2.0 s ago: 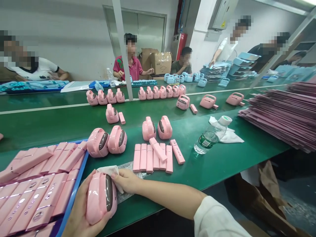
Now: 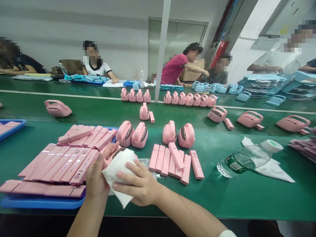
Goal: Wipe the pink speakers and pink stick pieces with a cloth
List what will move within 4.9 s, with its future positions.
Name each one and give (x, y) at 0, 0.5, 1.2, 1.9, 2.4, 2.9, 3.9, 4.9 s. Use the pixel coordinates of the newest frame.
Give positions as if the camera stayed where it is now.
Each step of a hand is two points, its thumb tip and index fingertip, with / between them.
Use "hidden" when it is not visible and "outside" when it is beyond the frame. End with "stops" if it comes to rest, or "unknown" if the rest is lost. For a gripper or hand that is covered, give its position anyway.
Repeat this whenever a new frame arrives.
white wiping cloth: (120, 174) (136, 155) (140, 166) (136, 174) (145, 157) (141, 155) (144, 161) (140, 167)
pink speaker with handle: (112, 158) (123, 174) (124, 176) (114, 159) (119, 161) (126, 155) (125, 170) (125, 175)
left hand: (105, 150)/(114, 146) (108, 157)/(119, 148) (109, 169)/(119, 152) (108, 161)/(101, 146) (96, 152)/(112, 142) (103, 153)/(116, 148) (101, 168)/(101, 185) (115, 153)/(123, 157)
right hand: (125, 198)/(113, 188) (143, 168)/(133, 153) (139, 158)/(126, 161) (137, 161)/(129, 164) (146, 156)/(139, 153) (137, 177)/(140, 155) (144, 158)/(134, 149) (126, 204)/(137, 158)

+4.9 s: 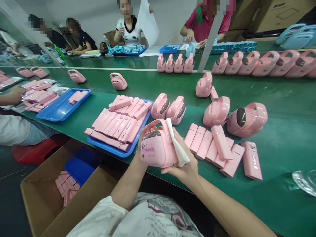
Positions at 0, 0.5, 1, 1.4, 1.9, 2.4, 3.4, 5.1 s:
white wiping cloth: (177, 143) (184, 134) (183, 135) (166, 149) (172, 155) (158, 164) (156, 160) hidden
pink speaker with handle: (158, 145) (159, 142) (160, 137) (158, 132) (142, 108) hidden (149, 77) (149, 77)
pink speaker with handle: (118, 82) (118, 82) (118, 82) (118, 82) (118, 82) (118, 82) (118, 82) (129, 81)
pink stick piece: (221, 142) (221, 142) (221, 142) (221, 142) (221, 142) (221, 142) (217, 131) (165, 87)
right hand: (160, 171)/(175, 133) (181, 136)/(174, 127) (179, 148)/(176, 126) (169, 162)/(160, 150) (170, 147)/(168, 153) (164, 165)/(159, 163) (158, 164)/(162, 159) unknown

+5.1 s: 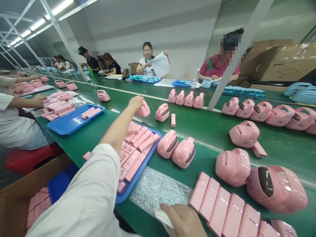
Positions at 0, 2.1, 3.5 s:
pink speaker with handle: (142, 109) (159, 184) (168, 203)
left hand: (144, 103)/(144, 101) (148, 181)/(158, 171) (163, 168)/(173, 174)

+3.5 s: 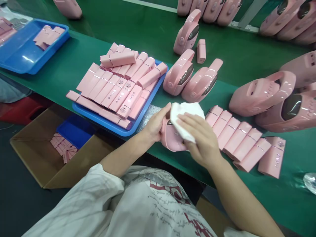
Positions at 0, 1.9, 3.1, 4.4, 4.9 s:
white wiping cloth: (187, 118) (189, 129) (185, 125) (193, 123) (179, 144)
pink speaker with handle: (173, 134) hidden (186, 67) (140, 3) outside
right hand: (185, 137)/(176, 121) (182, 146)/(175, 124) (198, 115)/(188, 114) (217, 113)/(181, 122) (198, 133)/(169, 141)

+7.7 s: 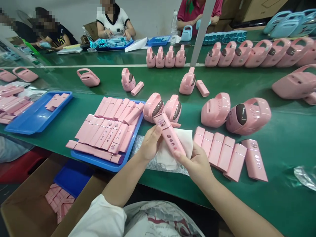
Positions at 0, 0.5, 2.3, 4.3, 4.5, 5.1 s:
white wiping cloth: (179, 146) (182, 143) (177, 139) (176, 138) (218, 125) (229, 124)
pink stick piece: (169, 135) (154, 130) hidden (164, 151) (186, 146) (207, 140)
left hand: (159, 123)/(176, 126) (140, 115)/(159, 126) (159, 123)/(184, 134) (167, 124)/(182, 132) (194, 151)/(191, 131) (194, 141)/(196, 136)
right hand: (173, 151)/(171, 139) (188, 131)/(182, 132) (174, 163)/(164, 146) (175, 157)/(166, 144) (234, 122)/(225, 118) (247, 122)/(246, 117)

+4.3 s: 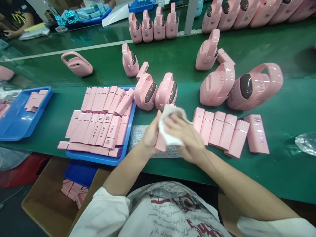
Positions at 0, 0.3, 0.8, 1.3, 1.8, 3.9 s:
white wiping cloth: (172, 125) (219, 103) (233, 101) (213, 108) (250, 93) (193, 117)
pink stick piece: (162, 139) (184, 130) (206, 121) stops
pink stick piece: (125, 101) (125, 101) (125, 101) (125, 99) (170, 110) (172, 132)
left hand: (161, 110)/(179, 117) (194, 136)/(188, 114) (192, 125)/(194, 120) (125, 101)/(124, 99) (161, 100)/(177, 115) (180, 111)/(189, 118)
right hand: (174, 146)/(162, 133) (238, 97)/(228, 94) (255, 95)/(253, 90) (236, 98)/(227, 99) (294, 81)/(275, 72) (197, 138)/(182, 128)

